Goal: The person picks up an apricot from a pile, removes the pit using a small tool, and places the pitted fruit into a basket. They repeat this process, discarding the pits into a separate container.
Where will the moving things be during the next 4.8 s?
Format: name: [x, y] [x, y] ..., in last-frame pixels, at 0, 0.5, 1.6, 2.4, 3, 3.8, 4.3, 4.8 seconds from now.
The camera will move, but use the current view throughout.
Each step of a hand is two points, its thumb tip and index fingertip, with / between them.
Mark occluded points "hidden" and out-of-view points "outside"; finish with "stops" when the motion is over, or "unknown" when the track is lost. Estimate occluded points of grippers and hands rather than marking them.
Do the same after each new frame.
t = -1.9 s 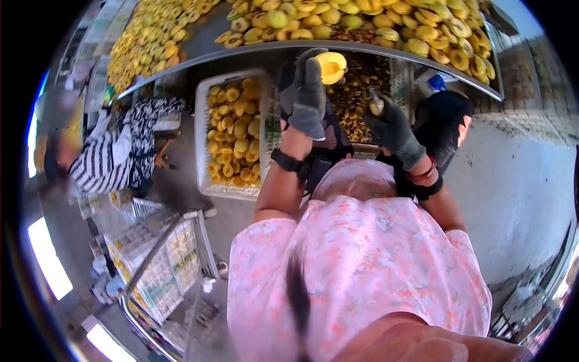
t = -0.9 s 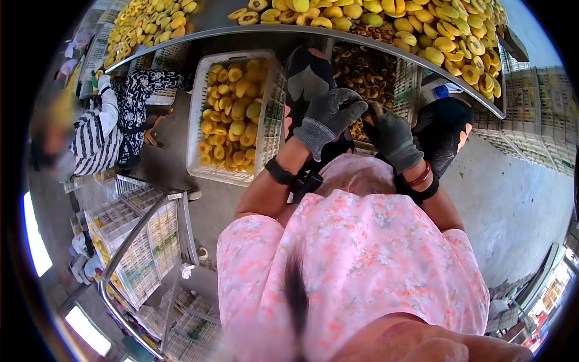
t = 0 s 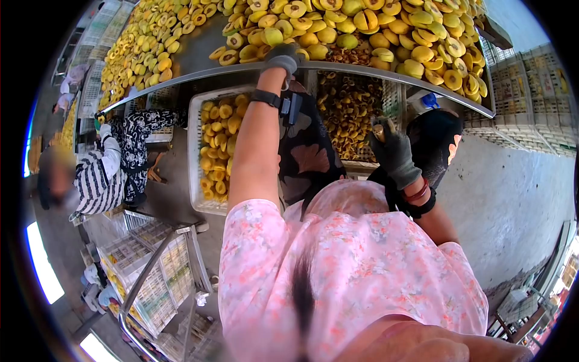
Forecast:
small pitting knife: [378, 130] [376, 124] [376, 122] [380, 138] [381, 137] [368, 128] [358, 112] [369, 118]
yellow apricot half: [291, 49] [326, 66] [373, 104] [379, 115] [254, 115] hidden hidden hidden
yellow apricot half: hidden hidden hidden hidden hidden [267, 33] [320, 72] [362, 101]
left hand: [301, 54]/[295, 47] [316, 59]/[324, 58] [375, 112]/[368, 88] [382, 121]/[384, 101] [248, 111]/[245, 105] [272, 40]/[278, 27] [315, 68]/[319, 59] [362, 107]/[356, 89]
right hand: [371, 133]/[377, 120] [368, 134]/[374, 124] [366, 129]/[368, 112] [372, 150]/[367, 148] [370, 144]/[370, 141] [361, 142]/[363, 136] [350, 126]/[351, 121] [360, 129]/[361, 118]

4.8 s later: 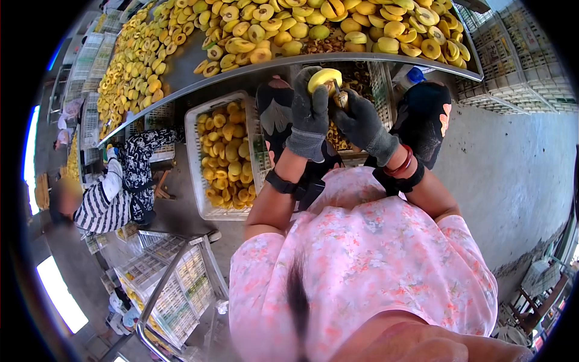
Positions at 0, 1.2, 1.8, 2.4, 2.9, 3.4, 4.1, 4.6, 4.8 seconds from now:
small pitting knife: [340, 97] [345, 101] [346, 108] [335, 123] [346, 114] [344, 114] [342, 99] [346, 108] [346, 111]
yellow apricot half: [325, 80] [341, 82] [340, 89] [297, 92] hidden hidden hidden hidden hidden
yellow apricot half: hidden hidden hidden [242, 58] [242, 58] [238, 44] [323, 86] [336, 90] [338, 91]
left hand: [324, 85]/[318, 71] [340, 92]/[331, 72] [336, 96]/[335, 78] [276, 88]/[298, 79] [212, 94]/[199, 97] [246, 44]/[231, 43] [318, 95]/[316, 68] [341, 108]/[333, 77] [330, 96]/[337, 77]
right hand: [332, 109]/[332, 98] [338, 113]/[338, 107] [343, 124]/[337, 121] [331, 143]/[334, 141] [342, 124]/[344, 127] [340, 131]/[340, 130] [331, 109]/[332, 100] [334, 120]/[332, 116] [338, 123]/[335, 119]

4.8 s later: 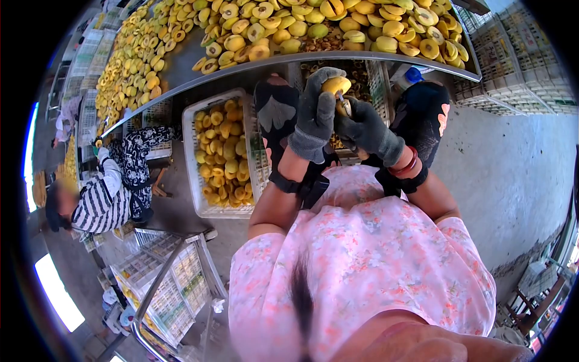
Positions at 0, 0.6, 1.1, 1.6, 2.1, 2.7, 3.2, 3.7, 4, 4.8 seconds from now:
small pitting knife: [344, 108] [340, 117] [344, 123] [346, 119] [338, 111] [338, 106] [328, 98] [333, 105] [334, 117] [338, 114]
yellow apricot half: [336, 87] [339, 98] [347, 106] [280, 82] hidden hidden hidden hidden hidden hidden
orange-yellow apricot half: [259, 53] [259, 53] [259, 53] [259, 53] [259, 53] [267, 45] [310, 82] [324, 87] [324, 87] hidden
left hand: [327, 93]/[335, 74] [326, 88]/[343, 89] [348, 93]/[351, 95] [245, 68]/[283, 69] [208, 104]/[197, 106] [270, 44]/[251, 39] [307, 79]/[303, 68] [321, 88]/[321, 74] [307, 80]/[320, 72] [246, 82]/[235, 78]
right hand: [335, 120]/[332, 116] [335, 133]/[332, 132] [339, 135]/[339, 135] [343, 128]/[347, 113] [335, 120]/[343, 115] [334, 115]/[339, 108] [323, 110]/[330, 102] [326, 122]/[327, 123] [330, 128]/[331, 131] [333, 124]/[341, 124]

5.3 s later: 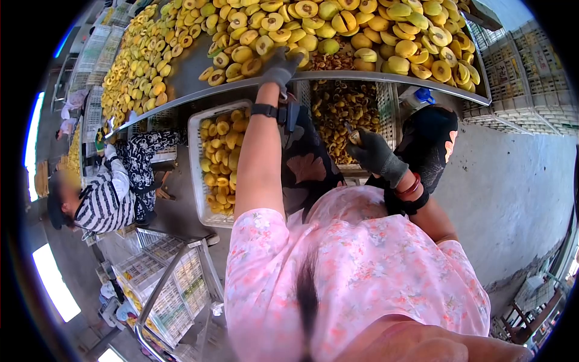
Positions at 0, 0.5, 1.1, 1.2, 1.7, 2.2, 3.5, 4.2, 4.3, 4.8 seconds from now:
small pitting knife: [354, 136] [346, 120] [352, 132] [351, 135] [350, 143] [343, 147] [362, 134] [352, 126] [352, 125] [347, 109]
pale yellow apricot half: [298, 57] [315, 93] [337, 123] [338, 121] [340, 126] [340, 128] [248, 147] hidden hidden hidden
yellow apricot half: [252, 67] [252, 67] [252, 67] [252, 67] [252, 67] [252, 67] [252, 67] [251, 67] [255, 66] [286, 74]
left hand: [302, 54]/[285, 48] [288, 85]/[313, 76] [334, 130]/[335, 99] [338, 132]/[335, 101] [335, 132]/[339, 107] [321, 116]/[341, 112] [243, 135]/[243, 136] [253, 67]/[236, 64] [259, 66]/[243, 61] [290, 77]/[271, 63]
right hand: [349, 147]/[355, 146] [340, 132]/[345, 126] [346, 149]/[341, 146] [345, 148]/[340, 144] [343, 157]/[342, 158] [339, 163]/[335, 161] [352, 138]/[357, 129] [343, 132]/[353, 126] [345, 132]/[353, 125] [340, 118]/[346, 105]

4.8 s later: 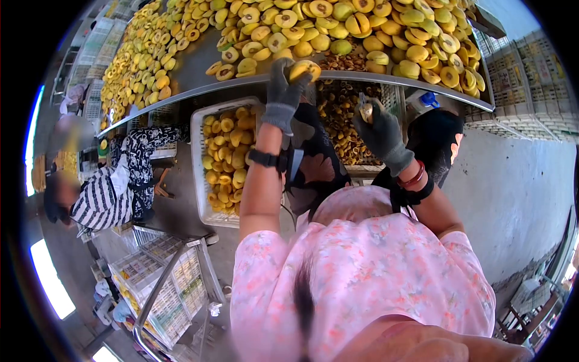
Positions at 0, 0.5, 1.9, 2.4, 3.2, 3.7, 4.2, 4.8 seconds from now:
small pitting knife: [365, 110] [381, 111] [365, 125] [366, 128] [363, 147] [356, 157] [370, 132] [366, 136]
yellow apricot half: [304, 71] [349, 113] [358, 111] [359, 114] [359, 125] [328, 121] hidden hidden
left hand: [308, 74]/[289, 58] [361, 115]/[352, 99] [361, 115]/[355, 96] [361, 120]/[353, 98] [364, 128]/[363, 112] [310, 108]/[328, 107] [234, 89]/[219, 83] [298, 50]/[281, 40]
right hand: [358, 118]/[365, 106] [368, 116]/[377, 100] [355, 134]/[361, 121] [358, 138]/[360, 124] [359, 168]/[356, 163] [354, 176]/[348, 167] [367, 140]/[371, 137] [362, 144]/[365, 141]

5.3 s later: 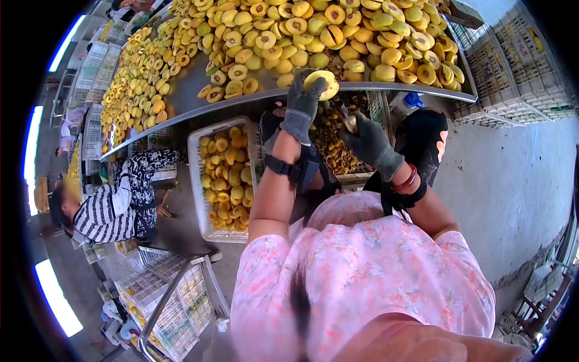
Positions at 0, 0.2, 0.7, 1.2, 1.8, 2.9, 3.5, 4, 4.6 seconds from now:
small pitting knife: [349, 122] [347, 122] [350, 131] [346, 149] [349, 148] [340, 132] [344, 141] [342, 152] [343, 138]
yellow apricot half: [321, 85] [332, 105] [341, 111] [337, 117] hidden hidden hidden hidden hidden
yellow apricot half: [251, 86] [251, 86] [251, 86] [251, 86] [251, 86] [323, 117] [337, 123] [307, 124] hidden
left hand: [323, 79]/[317, 73] [326, 97]/[327, 89] [340, 115]/[337, 100] [324, 111]/[330, 103] [233, 105]/[218, 101] [323, 117]/[320, 103] [335, 123]/[336, 113] [293, 118]/[302, 112] [211, 129]/[199, 126]
right hand: [343, 132]/[350, 124] [342, 132]/[348, 123] [343, 138]/[344, 130] [342, 166]/[340, 167] [346, 155]/[351, 154] [333, 141]/[338, 128] [339, 159]/[339, 159] [337, 163]/[339, 159] [341, 145]/[349, 143]

